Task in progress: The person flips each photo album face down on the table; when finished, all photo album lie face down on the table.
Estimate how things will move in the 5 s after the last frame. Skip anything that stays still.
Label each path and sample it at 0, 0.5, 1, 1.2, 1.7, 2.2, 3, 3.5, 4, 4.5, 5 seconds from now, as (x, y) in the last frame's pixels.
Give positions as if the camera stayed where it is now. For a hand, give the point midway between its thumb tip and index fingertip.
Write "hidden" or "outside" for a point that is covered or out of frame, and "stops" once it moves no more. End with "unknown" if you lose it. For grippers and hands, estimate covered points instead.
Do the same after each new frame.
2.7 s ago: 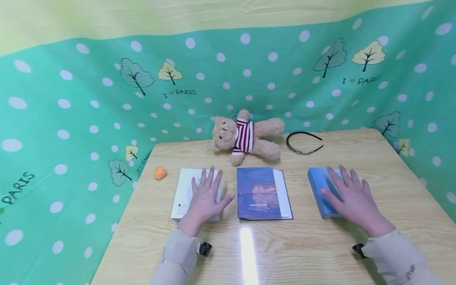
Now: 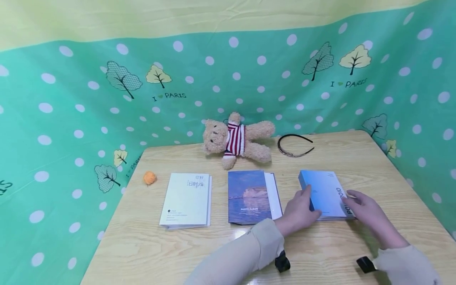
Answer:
light blue Polaroid photo album: (326, 195) (326, 195) (326, 194) (327, 194) (327, 192) (327, 191) (322, 187) (316, 185) (313, 185) (314, 187) (314, 189)
left hand: (315, 199) (316, 199) (314, 199) (314, 199) (316, 200) (324, 204) (333, 197) (332, 198) (325, 197) (320, 194) (313, 192)
right hand: (347, 194) (350, 193) (351, 194) (352, 193) (355, 189) (357, 185) (351, 184) (337, 187) (328, 197) stops

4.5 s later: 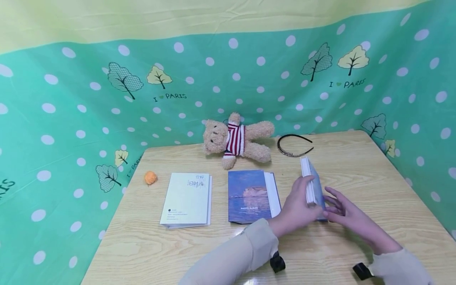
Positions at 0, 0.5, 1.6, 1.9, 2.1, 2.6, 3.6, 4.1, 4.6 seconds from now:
left hand: (319, 193) (312, 190) (303, 197) (302, 200) (302, 202) (300, 204) (262, 195) (242, 193) (245, 202)
right hand: (325, 201) (327, 199) (332, 200) (333, 200) (332, 201) (332, 200) (318, 186) (289, 192) (277, 196)

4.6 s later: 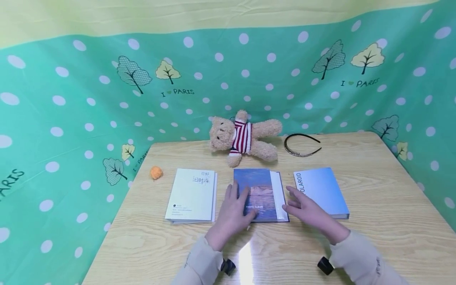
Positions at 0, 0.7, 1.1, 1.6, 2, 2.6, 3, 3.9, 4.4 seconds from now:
left hand: (251, 200) (255, 206) (255, 207) (255, 206) (254, 207) (258, 205) (263, 201) (273, 195) (274, 192)
right hand: (284, 196) (280, 195) (280, 195) (282, 195) (286, 194) (288, 190) (289, 188) (284, 186) (283, 185)

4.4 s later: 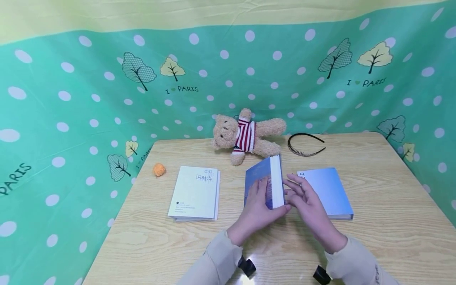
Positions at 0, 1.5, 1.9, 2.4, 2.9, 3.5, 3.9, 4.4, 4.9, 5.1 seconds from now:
dark blue photo album with seascape cover: (264, 187) (266, 184) (265, 184) (261, 185) (260, 187) (259, 188) (258, 189) stops
left hand: (278, 191) (258, 184) (249, 185) (243, 187) (241, 189) (242, 195) (242, 197) (243, 199) stops
right hand: (287, 184) (270, 203) (272, 199) (274, 199) (274, 199) (274, 200) (274, 201) (273, 202) stops

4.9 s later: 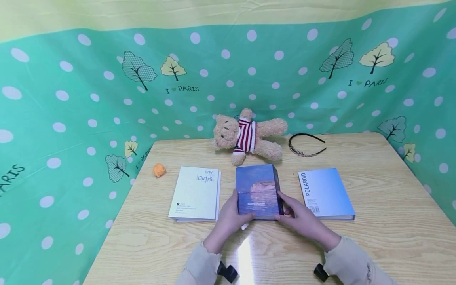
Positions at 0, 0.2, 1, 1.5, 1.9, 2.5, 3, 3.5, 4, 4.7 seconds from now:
left hand: (245, 201) (244, 202) (237, 202) (225, 197) (212, 192) (194, 191) (185, 192) (183, 194) (184, 195) (185, 196)
right hand: (275, 205) (275, 206) (275, 204) (273, 196) (265, 192) (247, 198) (234, 199) (223, 204) (214, 209) (210, 213)

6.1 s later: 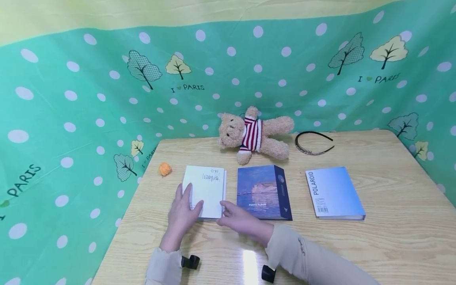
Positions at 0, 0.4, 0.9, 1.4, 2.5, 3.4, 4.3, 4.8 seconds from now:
white photo album: (203, 192) (203, 192) (204, 193) (204, 193) (203, 191) (208, 188) (210, 186) (212, 186)
left hand: (192, 194) (192, 194) (191, 193) (189, 193) (193, 193) (214, 195) (211, 191) (208, 189)
right hand: (215, 212) (216, 208) (222, 205) (223, 203) (224, 198) (227, 196) (219, 197) (215, 205)

